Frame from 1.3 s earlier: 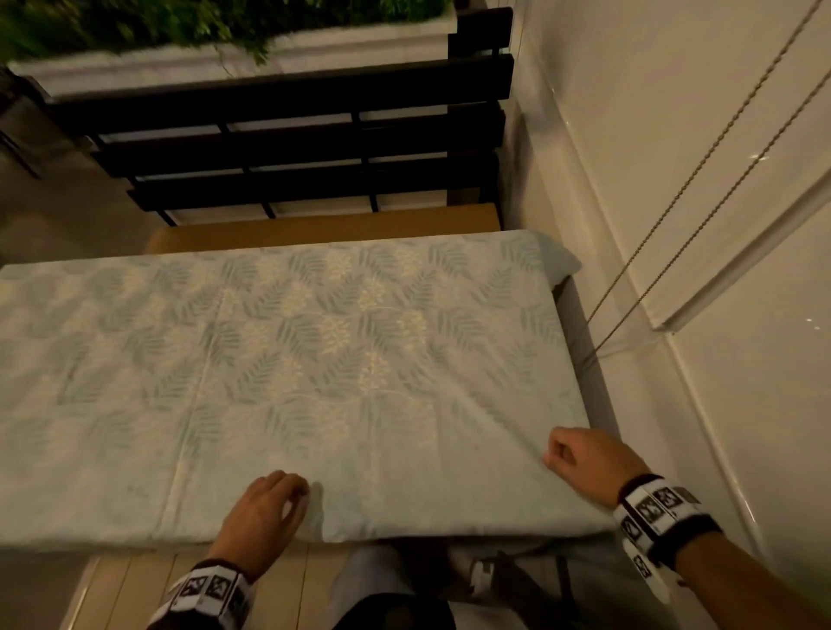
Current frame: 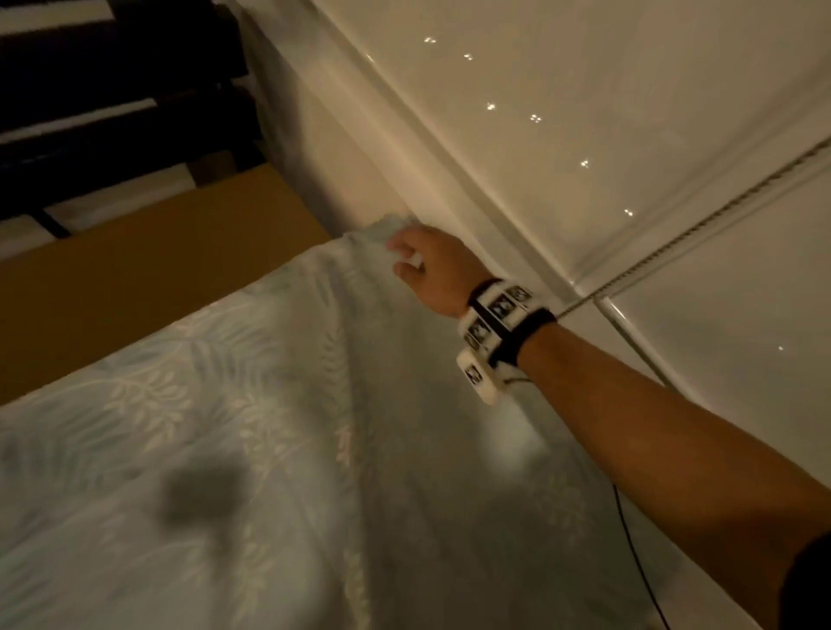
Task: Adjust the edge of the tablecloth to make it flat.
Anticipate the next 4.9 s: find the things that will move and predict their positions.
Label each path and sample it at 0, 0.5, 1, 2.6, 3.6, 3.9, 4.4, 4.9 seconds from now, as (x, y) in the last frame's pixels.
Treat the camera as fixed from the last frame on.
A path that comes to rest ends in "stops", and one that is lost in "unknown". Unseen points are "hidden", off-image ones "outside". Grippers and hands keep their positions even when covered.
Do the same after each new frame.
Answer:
light blue leaf-patterned tablecloth: (247, 500) hidden hidden (484, 481) (571, 523) outside outside outside

